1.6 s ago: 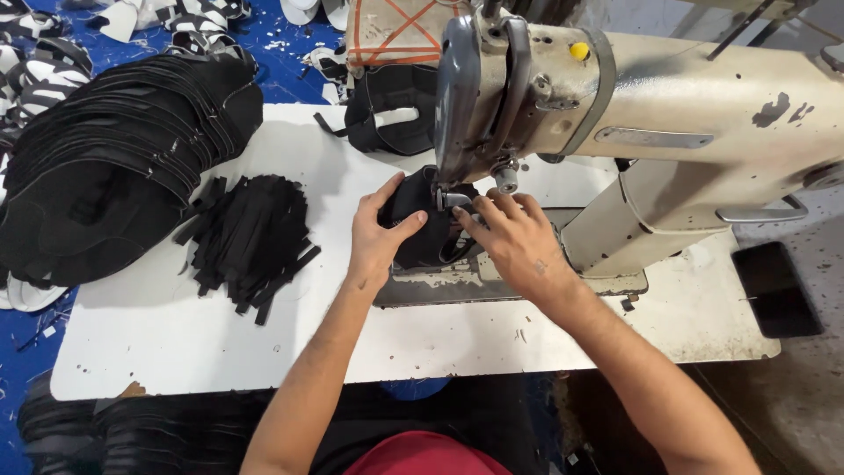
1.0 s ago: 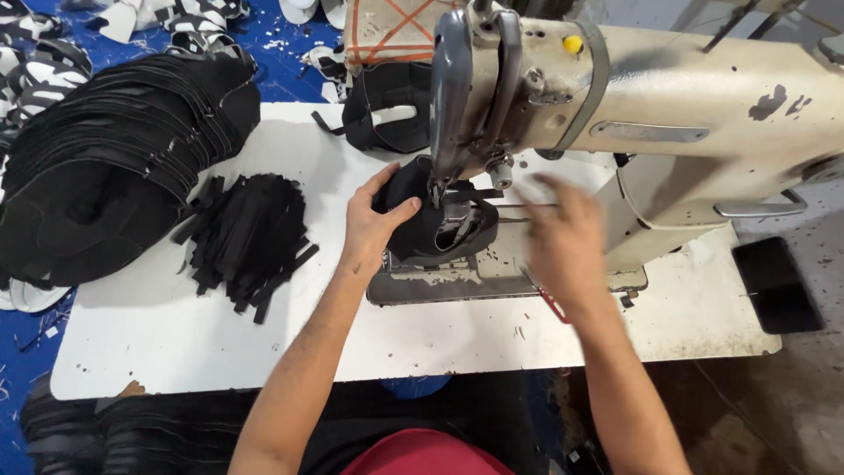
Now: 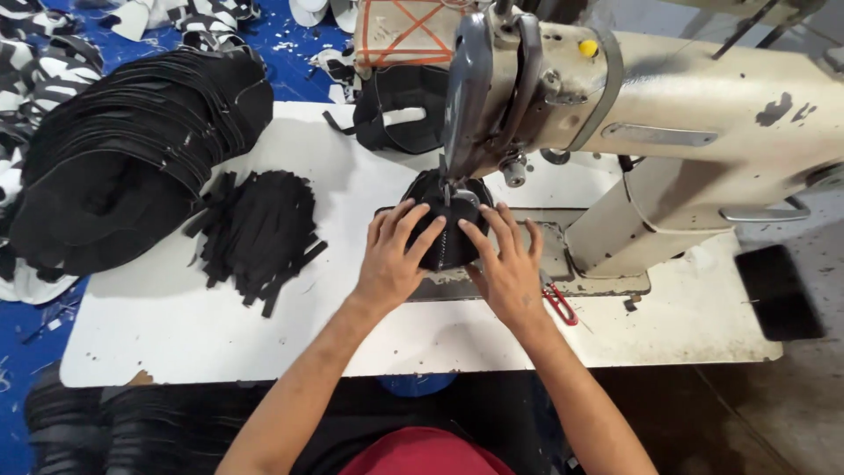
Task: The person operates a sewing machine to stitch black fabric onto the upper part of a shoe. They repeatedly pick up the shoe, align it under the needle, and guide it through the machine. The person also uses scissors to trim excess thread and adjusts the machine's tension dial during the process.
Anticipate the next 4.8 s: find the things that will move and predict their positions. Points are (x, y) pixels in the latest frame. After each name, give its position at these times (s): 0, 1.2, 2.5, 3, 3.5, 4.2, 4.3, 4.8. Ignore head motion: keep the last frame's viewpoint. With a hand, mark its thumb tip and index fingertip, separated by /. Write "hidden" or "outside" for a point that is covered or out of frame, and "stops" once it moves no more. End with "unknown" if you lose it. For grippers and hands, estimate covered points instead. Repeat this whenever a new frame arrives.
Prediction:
red thread snips: (559, 303) (559, 303) (559, 303) (559, 303) (559, 303) (532, 317) (485, 331) (430, 337)
black shoe upper: (446, 224) (414, 197) stops
black shoe upper: hidden hidden (387, 302) (385, 297) (380, 285) stops
left hand: (432, 260)/(443, 220) (414, 245)/(405, 214) (446, 357)/(431, 334) (417, 332)/(395, 311) (420, 342)/(425, 328) (398, 335)/(392, 326) (399, 332)/(395, 325) (406, 333)/(401, 324)
right hand: (471, 270)/(464, 222) (507, 240)/(491, 196) (455, 348)/(457, 339) (479, 332)/(476, 319) (433, 345)/(443, 338) (538, 311)/(535, 307) (488, 336)/(491, 327) (431, 344)/(445, 332)

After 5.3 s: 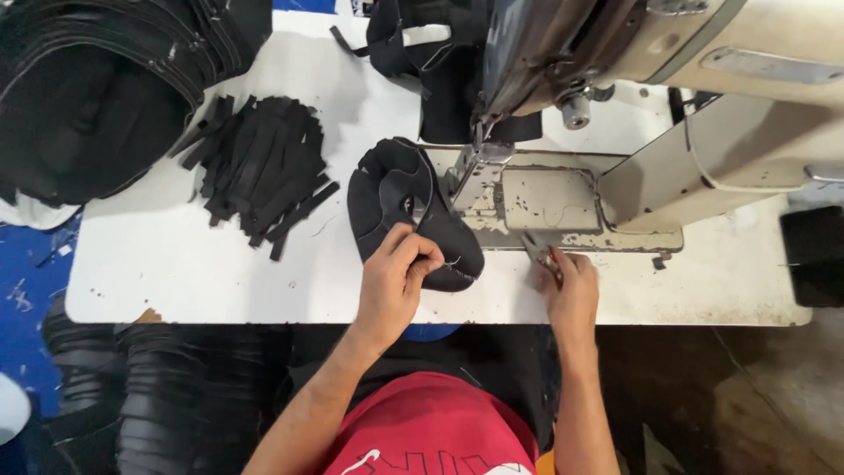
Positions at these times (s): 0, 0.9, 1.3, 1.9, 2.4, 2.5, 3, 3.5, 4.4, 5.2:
red thread snips: (545, 259) (560, 259) (568, 259) (564, 264) (611, 130) (604, 147) (576, 209) (559, 250) (565, 235) (604, 255)
black shoe upper: (455, 112) (455, 112) (455, 112) (465, 60) (475, 30) (470, 38) (427, 34) outside hidden hidden
black shoe upper: (411, 215) (487, 309) (484, 196) (482, 189) (482, 189) (482, 189) (482, 189) (482, 189) (482, 189) (480, 202)
black fabric strip: hidden hidden hidden hidden hidden hidden hidden hidden (388, 235) (443, 224)
left hand: (432, 260)/(433, 256) (475, 296)/(464, 264) (470, 142)/(459, 136) (457, 98)/(445, 66) (488, 71)/(473, 12) (488, 69)/(469, 16) (405, 71)/(385, 67) (447, 81)/(398, 38) (376, 230)/(373, 225) (437, 204)/(430, 199)
right hand: (547, 272)/(555, 251) (505, 285)/(513, 267) (517, 150)/(522, 155) (564, 259)/(573, 241) (593, 141)/(612, 124) (567, 119)/(576, 101) (573, 183)/(578, 188) (563, 257)/(572, 236) (555, 250)/(577, 231) (534, 192)/(518, 177)

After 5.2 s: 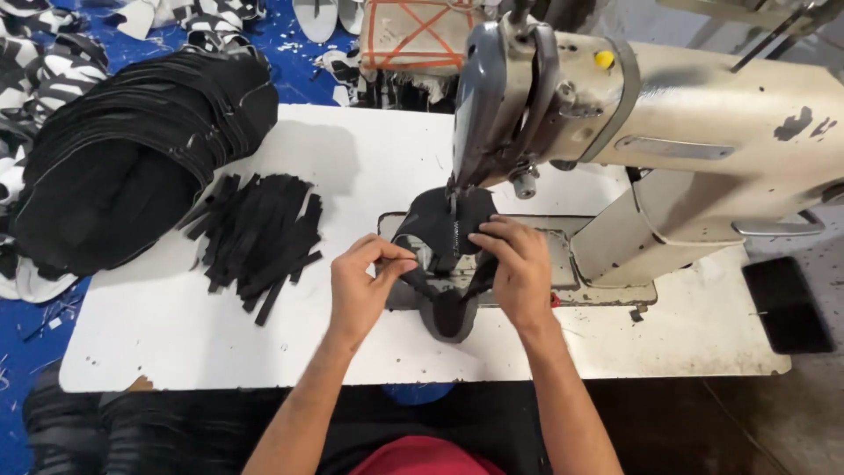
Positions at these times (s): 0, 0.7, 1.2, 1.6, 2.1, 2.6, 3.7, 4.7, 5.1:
red thread snips: (554, 301) (554, 301) (554, 301) (554, 301) (554, 301) (554, 301) (559, 271) (565, 276) (565, 276)
black fabric strip: (419, 278) (451, 253) (447, 269) (443, 267) (454, 257) (452, 249) (492, 213) (476, 229) (455, 211)
left hand: (414, 262)/(407, 257) (452, 225)/(443, 223) (453, 224)/(425, 217) (446, 223)/(432, 216) (440, 239)/(449, 222) (434, 229)/(447, 215) (432, 219)/(398, 227) (388, 250)/(398, 238) (432, 272)/(447, 234)
right hand: (495, 247)/(480, 235) (475, 245)/(476, 242) (466, 247)/(468, 240) (466, 238)/(466, 226) (470, 226)/(469, 208) (701, 237)/(742, 207) (551, 285)/(556, 248) (643, 260)/(677, 232) (482, 283)/(458, 247)

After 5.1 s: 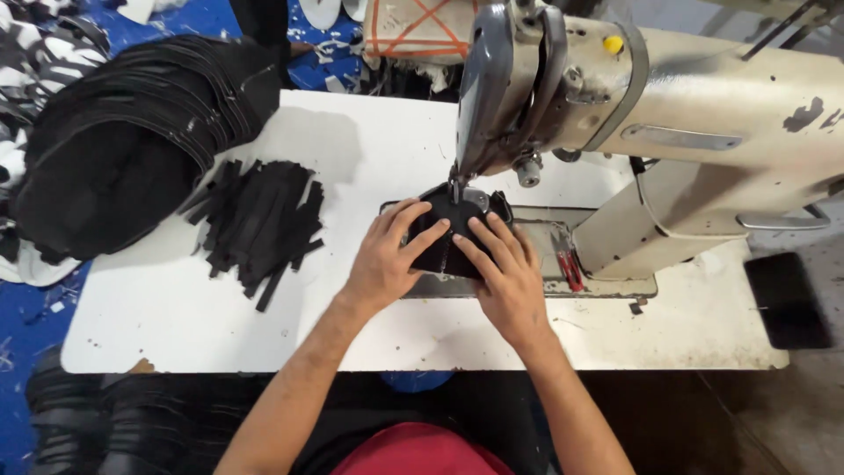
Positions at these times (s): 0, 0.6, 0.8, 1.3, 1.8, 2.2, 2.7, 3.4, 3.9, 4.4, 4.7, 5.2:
red thread snips: (568, 263) (568, 263) (568, 263) (568, 263) (568, 263) (568, 263) (568, 263) (558, 255) (551, 249) (543, 259) (537, 264) (528, 274)
black shoe upper: (451, 235) (458, 212) (467, 209) (437, 187) (437, 187) (437, 187) (437, 187) (437, 187) (425, 118) (436, 111) (426, 114) hidden
black shoe upper: hidden hidden hidden hidden (344, 325) (408, 289) (451, 301) (451, 242) (446, 249) stops
black fabric strip: (456, 198) (451, 155) (454, 157) (435, 120) (435, 120) (435, 120) (435, 120) (435, 120) (433, 89) (431, 59) (379, 39) hidden
left hand: (430, 261)/(447, 222) (443, 238)/(450, 206) (451, 233)/(459, 207) (86, 234)/(31, 248) (255, 304)/(238, 288) (456, 360)/(438, 339) (438, 292)/(434, 256) (431, 182)/(426, 176) (436, 145)/(423, 87) (450, 139)/(430, 102) (424, 97)/(397, 85) (307, 234)/(263, 156)
right hand: (480, 274)/(458, 236) (496, 243)/(485, 200) (514, 238)/(501, 199) (522, 314)/(521, 299) (460, 331)/(452, 306) (472, 338)/(476, 341) (474, 282)/(484, 270) (487, 190)/(484, 190) (557, 271)/(557, 256) (525, 170)/(523, 159) (504, 172)/(498, 157) (525, 278)/(535, 273)

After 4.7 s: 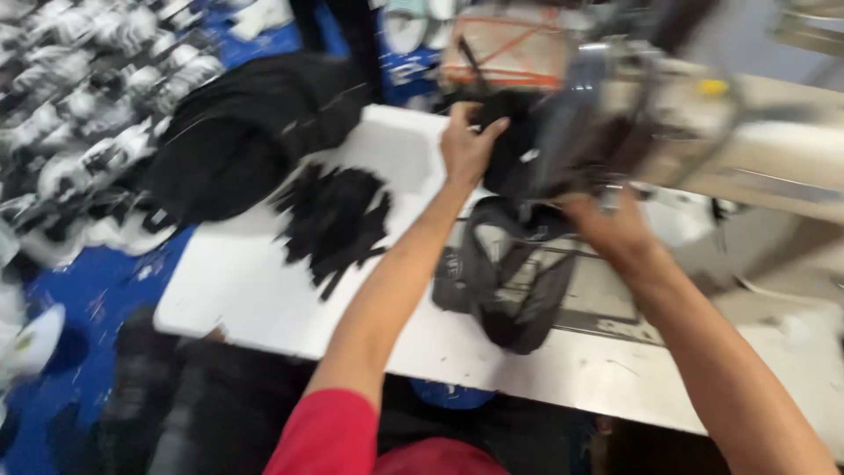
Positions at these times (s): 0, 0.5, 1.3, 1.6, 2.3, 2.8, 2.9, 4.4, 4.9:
red thread snips: (602, 300) (589, 310) (583, 311) (585, 306) (597, 308) (613, 311) stops
pile of black fabric strips: (336, 224) (336, 213) (322, 255) (322, 250) (332, 253) stops
left hand: (505, 122)/(479, 109) (375, 241)/(347, 164) (349, 260)/(339, 236) (350, 239)/(345, 232) (462, 285)/(461, 282) (490, 245)/(495, 239) (514, 233)/(517, 227) (518, 239)/(490, 218) (503, 247)/(512, 236)
right hand: (579, 202)/(574, 186) (587, 313)/(599, 309) (586, 316)/(593, 310) (588, 315)/(592, 310) (586, 286)/(608, 248) (540, 270)/(531, 246) (538, 272)/(528, 248) (533, 257)/(532, 249) (538, 252)/(538, 237)

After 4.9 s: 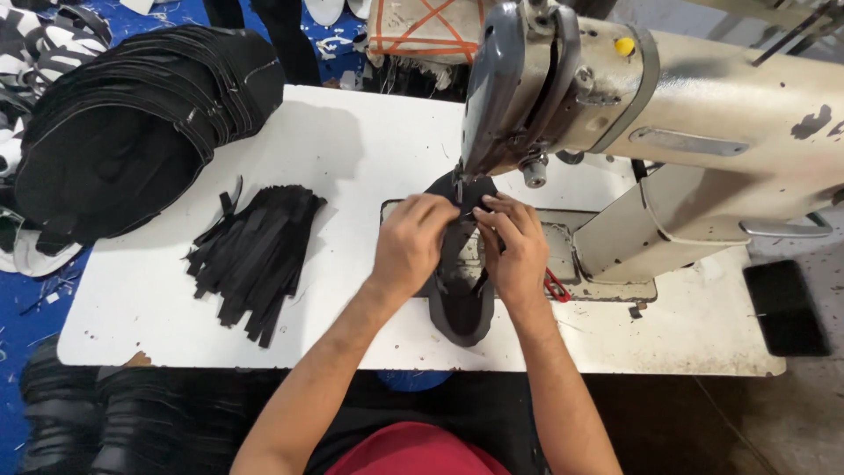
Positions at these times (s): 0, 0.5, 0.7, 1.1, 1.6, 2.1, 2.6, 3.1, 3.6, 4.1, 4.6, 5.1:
black shoe upper: (462, 257) (460, 255) (460, 263) (461, 257) (458, 260) (457, 235) (459, 236) (467, 239) (471, 207) (476, 194) (443, 175) (443, 175)
black shoe upper: hidden hidden hidden hidden hidden hidden hidden hidden hidden hidden (116, 185) (180, 232)
black fabric strip: (454, 244) (462, 245) (459, 247) (457, 244) (489, 224) (490, 196) (494, 197) (461, 181) (457, 160) (456, 147) (413, 129) (413, 129)
left hand: (446, 225)/(454, 212) (447, 234)/(459, 219) (445, 229)/(457, 216) (441, 224)/(451, 213) (434, 209)/(416, 204) (400, 229)/(393, 226) (391, 226)/(401, 204) (448, 269)/(460, 231) (446, 238)/(453, 202) (455, 227)/(453, 191) (101, 211)/(9, 230) (96, 297)/(88, 297)
right hand: (482, 225)/(480, 211) (479, 218)/(478, 200) (478, 231)/(480, 201) (687, 265)/(726, 235) (690, 251)/(740, 222) (684, 267)/(731, 240) (683, 258)/(742, 238) (498, 272)/(486, 228) (514, 240)/(487, 191) (523, 238)/(537, 194) (478, 309)/(475, 294) (473, 303)/(464, 296)

